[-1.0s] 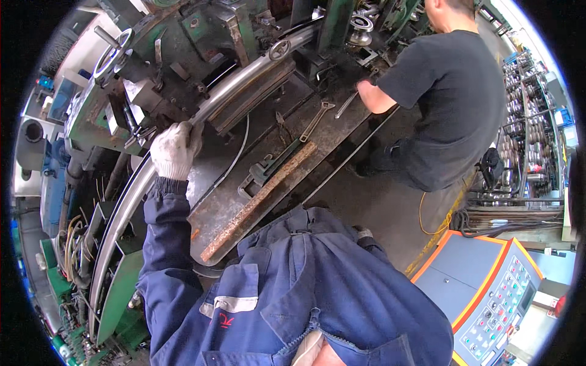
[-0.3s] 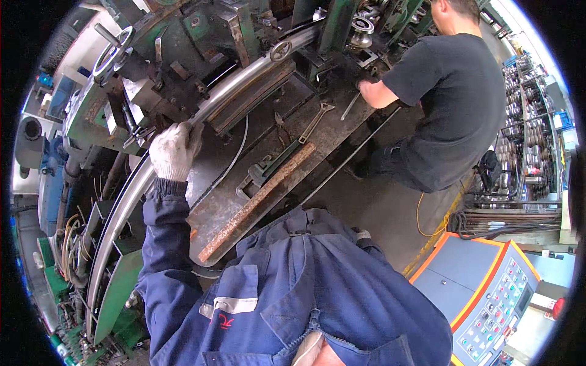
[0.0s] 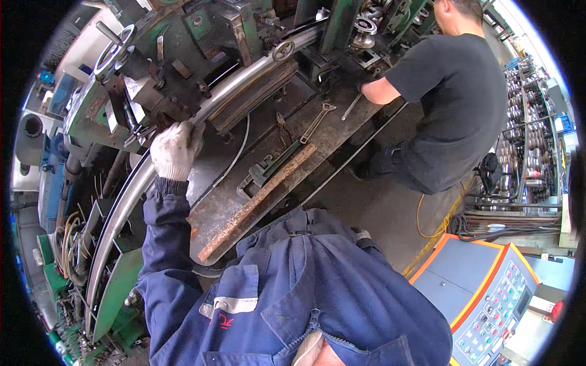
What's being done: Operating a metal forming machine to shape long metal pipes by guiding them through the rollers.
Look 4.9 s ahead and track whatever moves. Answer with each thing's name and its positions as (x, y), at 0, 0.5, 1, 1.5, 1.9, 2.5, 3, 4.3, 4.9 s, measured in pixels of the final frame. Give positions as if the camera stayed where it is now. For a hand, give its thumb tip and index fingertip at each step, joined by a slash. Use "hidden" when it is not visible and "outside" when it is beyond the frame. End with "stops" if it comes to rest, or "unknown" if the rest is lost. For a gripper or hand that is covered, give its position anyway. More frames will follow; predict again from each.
right hand: (348, 235)/(349, 231) (349, 232)/(350, 229) (352, 234)/(351, 231) (352, 233)/(353, 231) (346, 233)/(349, 230) (347, 236)/(349, 233) (348, 237)/(351, 234) (345, 246)/(346, 243) (342, 258)/(343, 255)

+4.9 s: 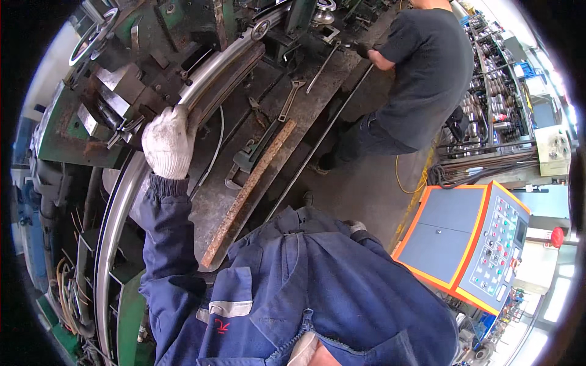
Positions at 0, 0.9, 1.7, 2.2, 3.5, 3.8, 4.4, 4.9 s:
right hand: (342, 226)/(342, 223) (340, 213)/(340, 211) (338, 215)/(338, 214) (338, 216)/(337, 214) (336, 216)/(336, 215) (340, 217)/(343, 216) (343, 215)/(341, 212) (347, 214)/(347, 211)

